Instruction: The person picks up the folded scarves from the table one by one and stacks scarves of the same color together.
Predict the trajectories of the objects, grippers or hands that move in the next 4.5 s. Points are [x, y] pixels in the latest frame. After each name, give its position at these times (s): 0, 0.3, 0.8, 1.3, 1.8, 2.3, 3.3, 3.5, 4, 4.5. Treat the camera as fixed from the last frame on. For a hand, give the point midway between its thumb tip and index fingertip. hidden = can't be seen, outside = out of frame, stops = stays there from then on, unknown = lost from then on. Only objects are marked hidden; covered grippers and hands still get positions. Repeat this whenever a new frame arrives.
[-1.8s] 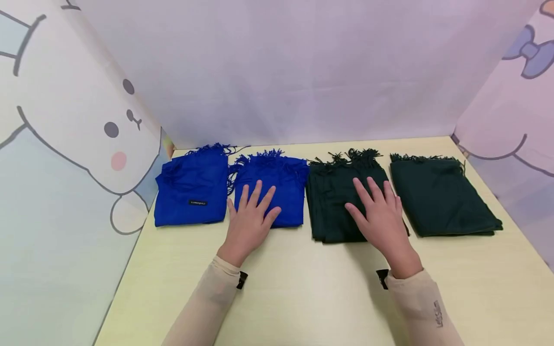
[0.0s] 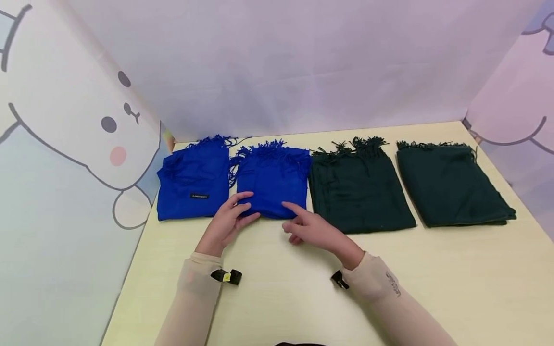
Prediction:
plain blue fringed scarf: [273, 183] [273, 180] [272, 175] [271, 184] [270, 194] [270, 200] stops
left hand: [248, 199] [245, 190] [244, 187] [247, 208] [247, 216] [247, 225] [179, 212] [166, 213] [155, 203] [162, 199]
right hand: [283, 215] [287, 205] [297, 196] [297, 201] [297, 210] [298, 220] [284, 209] [275, 210] [250, 210] [225, 208]

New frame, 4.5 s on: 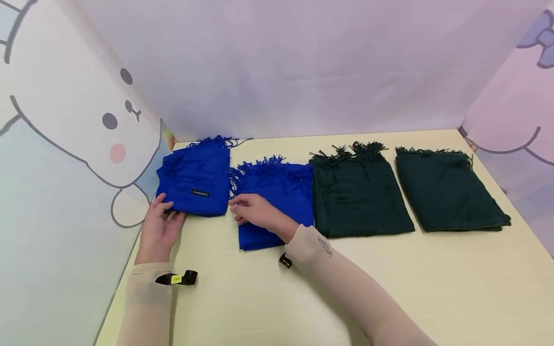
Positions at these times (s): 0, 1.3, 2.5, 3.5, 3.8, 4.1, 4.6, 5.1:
blue fringed scarf with black label: [196, 179] [197, 176] [200, 179] [201, 183] [199, 180] [201, 175] [217, 160] [243, 147]
left hand: [162, 198] [165, 197] [171, 195] [167, 185] [165, 180] [169, 174] [188, 155] [217, 140]
right hand: [227, 208] [212, 191] [218, 188] [220, 173] [222, 166] [228, 159] [246, 144] [274, 133]

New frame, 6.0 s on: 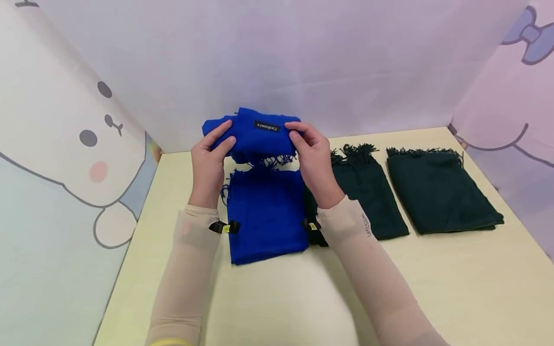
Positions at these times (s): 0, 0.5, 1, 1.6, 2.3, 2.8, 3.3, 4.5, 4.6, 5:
blue fringed scarf with black label: [256, 137] [259, 162] [262, 198] [262, 210] [263, 212] stops
left hand: [229, 127] [229, 157] [230, 208] [238, 233] [253, 239] [306, 238] [314, 237] [318, 242] [320, 244] [320, 229]
right hand: [288, 126] [290, 150] [289, 206] [286, 229] [283, 232] [334, 219] [409, 227] [388, 216] [392, 212] [396, 202]

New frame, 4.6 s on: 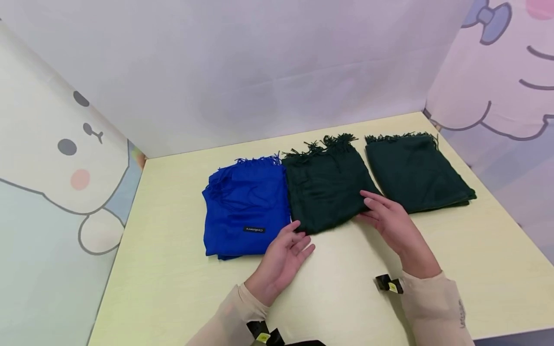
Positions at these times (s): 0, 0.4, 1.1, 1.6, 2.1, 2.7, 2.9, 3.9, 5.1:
dark green scarf with bushy fringe: [331, 186] [328, 181] [334, 188] [336, 195] stops
left hand: [300, 232] [300, 217] [305, 216] [306, 225] [305, 231] [309, 244] [314, 243] [364, 232] [403, 207]
right hand: [367, 196] [369, 185] [378, 206] [381, 215] [380, 216] [393, 219] [405, 216] [457, 186] [447, 187]

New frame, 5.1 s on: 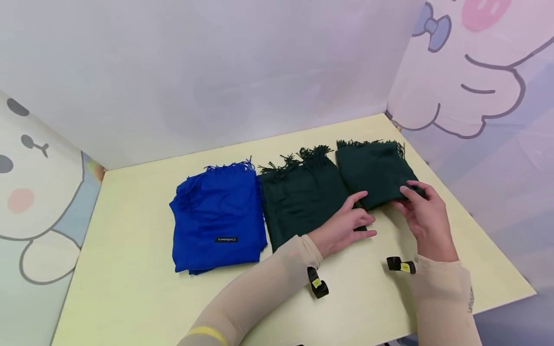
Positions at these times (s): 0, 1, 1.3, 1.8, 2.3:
dark green scarf with short fringe: [378, 174] [380, 175] [380, 175] [385, 178] [398, 182]
left hand: [373, 205] [376, 201] [363, 198] [374, 191] [375, 180]
right hand: [410, 184] [422, 187] [421, 187] [429, 184] [444, 177]

